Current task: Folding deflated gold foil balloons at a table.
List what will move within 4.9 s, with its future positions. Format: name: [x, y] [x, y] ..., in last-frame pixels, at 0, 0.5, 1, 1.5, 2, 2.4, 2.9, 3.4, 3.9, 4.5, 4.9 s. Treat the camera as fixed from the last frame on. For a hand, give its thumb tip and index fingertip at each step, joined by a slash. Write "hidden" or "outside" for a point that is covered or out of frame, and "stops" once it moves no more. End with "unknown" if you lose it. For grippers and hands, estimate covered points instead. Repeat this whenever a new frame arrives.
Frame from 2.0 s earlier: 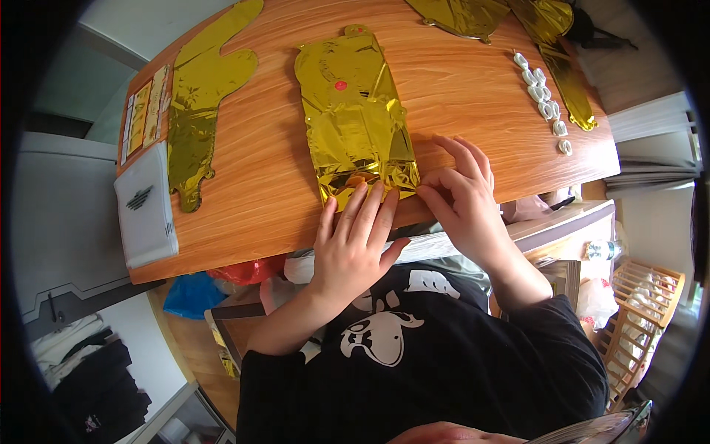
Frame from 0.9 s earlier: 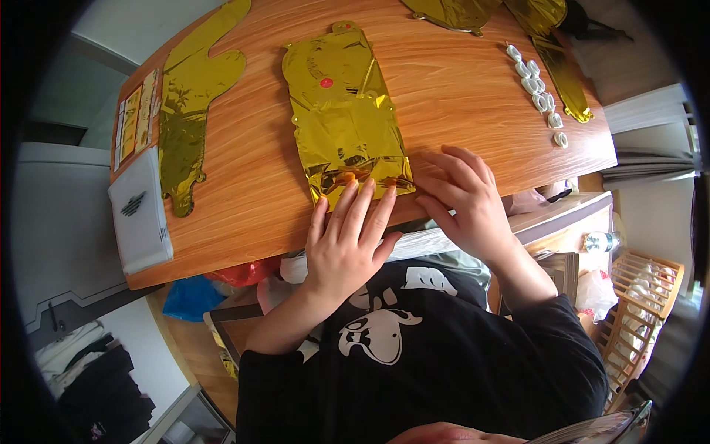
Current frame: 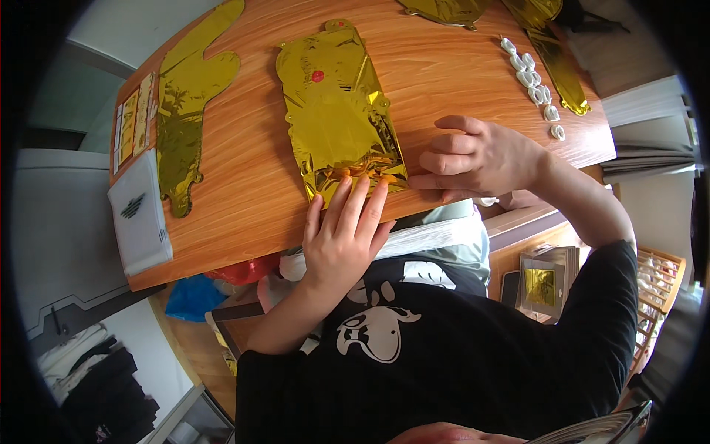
gold foil balloon: [337, 113] [340, 115] [340, 113] [341, 115] [339, 113] [349, 146] [352, 150] [354, 157] [356, 158] stops
left hand: [388, 221]/[382, 184] [388, 222]/[379, 184] [388, 220]/[379, 184] [389, 222]/[381, 186] [384, 225]/[374, 182] [349, 245]/[359, 220] [319, 230]/[347, 175] [327, 230]/[339, 171] [326, 227]/[342, 170] [318, 217]/[346, 172] [320, 221]/[350, 173]
right hand: [440, 195]/[415, 183] [433, 194]/[423, 186] [409, 187]/[418, 179] [415, 181]/[426, 176] [415, 208]/[410, 184] [436, 223]/[427, 224] [424, 204]/[391, 187] [423, 197]/[389, 180] [412, 200]/[389, 182] [406, 191]/[391, 173] [415, 186]/[388, 162]

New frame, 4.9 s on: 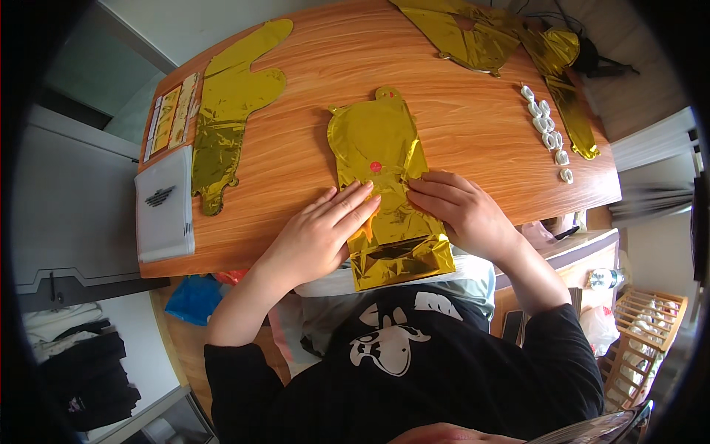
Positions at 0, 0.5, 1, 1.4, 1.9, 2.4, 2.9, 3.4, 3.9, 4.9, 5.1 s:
gold foil balloon: [387, 190] [386, 150] [379, 147] [377, 147] [384, 146] [386, 147] [385, 149] [373, 152] stops
left hand: [344, 239]/[378, 198] [351, 206]/[352, 183] [346, 191]/[328, 146] [346, 194]/[344, 180] [382, 175]/[388, 126] [387, 185]/[396, 130] [386, 196]/[397, 133] [353, 150]/[337, 94] [321, 218]/[335, 193] [332, 221]/[341, 198] [336, 168]/[336, 137]
right hand: [435, 217]/[413, 192] [426, 195]/[428, 172] [415, 168]/[422, 122] [411, 169]/[429, 116] [410, 167]/[427, 116] [427, 180]/[434, 134] [435, 185]/[437, 143] [369, 165]/[363, 144] [362, 176]/[345, 135] [362, 182]/[344, 136] [362, 192]/[345, 136]

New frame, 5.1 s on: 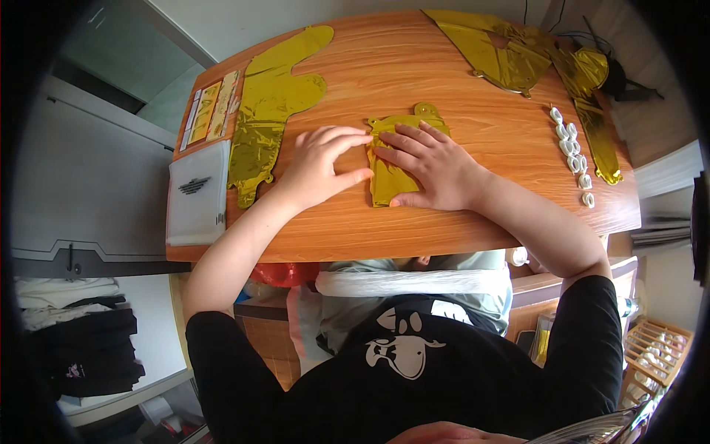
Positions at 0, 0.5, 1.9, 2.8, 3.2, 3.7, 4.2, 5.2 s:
gold foil balloon: [405, 159] [406, 157] [417, 152] [416, 154] [413, 154] [412, 156] [403, 188] [409, 192]
left hand: [370, 175]/[371, 146] [378, 206]/[375, 127] [446, 183]/[439, 130] [446, 186]/[428, 125] [439, 188]/[434, 131] [397, 208]/[419, 150] [416, 275]/[435, 208] [370, 162]/[368, 126]
right hand: [392, 201]/[380, 146] [393, 209]/[389, 141] [478, 143]/[454, 128] [452, 171]/[443, 133] [458, 198]/[442, 131] [457, 201]/[439, 124] [462, 232]/[422, 146] [448, 190]/[447, 188]

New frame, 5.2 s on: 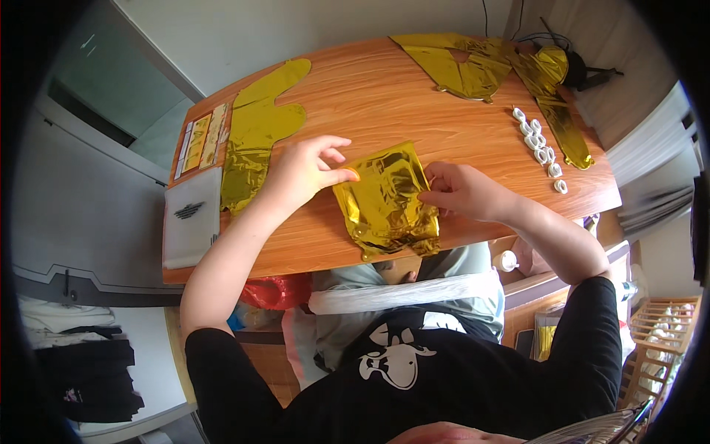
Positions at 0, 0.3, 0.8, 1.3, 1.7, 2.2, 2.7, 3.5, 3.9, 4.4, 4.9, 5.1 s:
gold foil balloon: [387, 201] [398, 206] [402, 212] [403, 214] [403, 213] [404, 214] [403, 214] [400, 213] stops
left hand: [350, 178]/[347, 146] [387, 182]/[392, 148] [402, 206]/[402, 151] [406, 209]/[403, 153] [407, 209]/[404, 151] [408, 210]/[404, 151] [407, 212]/[405, 150] [401, 197]/[402, 146] [402, 203]/[409, 155] [403, 212]/[411, 165] [394, 191]/[406, 145] [401, 208]/[415, 170]
right hand: [423, 195]/[422, 194] [442, 180]/[439, 170] [433, 173]/[415, 160] [428, 177]/[410, 169] [427, 179]/[411, 171] [425, 184]/[409, 175] [425, 187]/[411, 178] [432, 197]/[415, 187] [433, 197]/[417, 188] [441, 208]/[424, 199] stops

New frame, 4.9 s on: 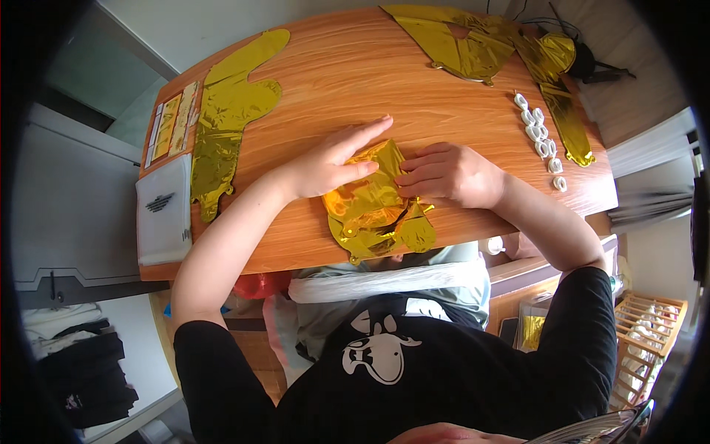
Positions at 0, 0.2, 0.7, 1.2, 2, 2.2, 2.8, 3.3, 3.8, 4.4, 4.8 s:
gold foil balloon: [377, 201] [380, 204] [381, 204] [376, 202] [395, 203] [400, 200] stops
left hand: [379, 179]/[394, 127] [385, 197]/[402, 155] [383, 231]/[402, 153] [378, 187]/[393, 126] [387, 184]/[383, 145] [394, 189]/[408, 139] [389, 192]/[411, 155] unknown
right hand: [426, 198]/[407, 190] [425, 197]/[407, 189] [426, 201]/[411, 191] [392, 185]/[387, 173] [413, 190]/[403, 176] [413, 188]/[401, 174] [450, 234]/[423, 207] [438, 229]/[423, 208] [435, 236]/[417, 208] [416, 188]/[410, 180] [408, 192]/[399, 166]

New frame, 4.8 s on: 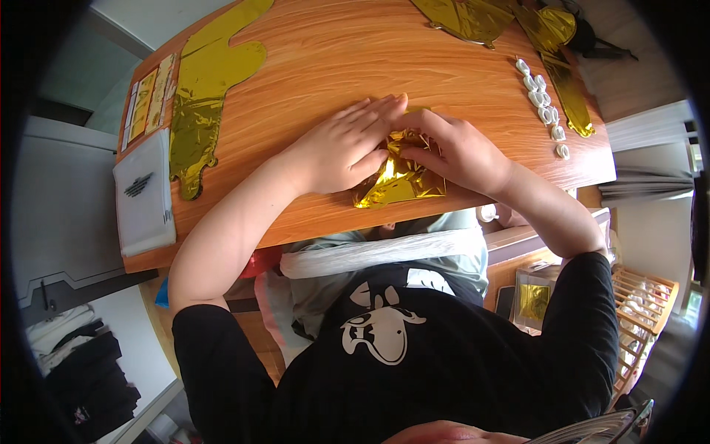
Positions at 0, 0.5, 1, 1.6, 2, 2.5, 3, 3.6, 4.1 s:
gold foil balloon: [401, 161] [397, 161] [395, 158] [390, 156] [390, 156] [391, 156] [392, 158] [394, 161] [396, 139]
left hand: [385, 153]/[400, 101] [397, 186]/[407, 113] [384, 175]/[401, 114] [331, 228]/[349, 206] [333, 239]/[353, 210] [345, 251]/[353, 194] [360, 131]/[382, 98] [393, 153]/[416, 120] [389, 129]/[381, 92]
right hand: [409, 155]/[399, 127] [419, 176]/[406, 155] [404, 218]/[388, 164] [410, 242]/[379, 184] [405, 238]/[379, 178] [406, 239]/[381, 179] [406, 238]/[382, 180] [402, 209]/[411, 163] [388, 206]/[405, 194]

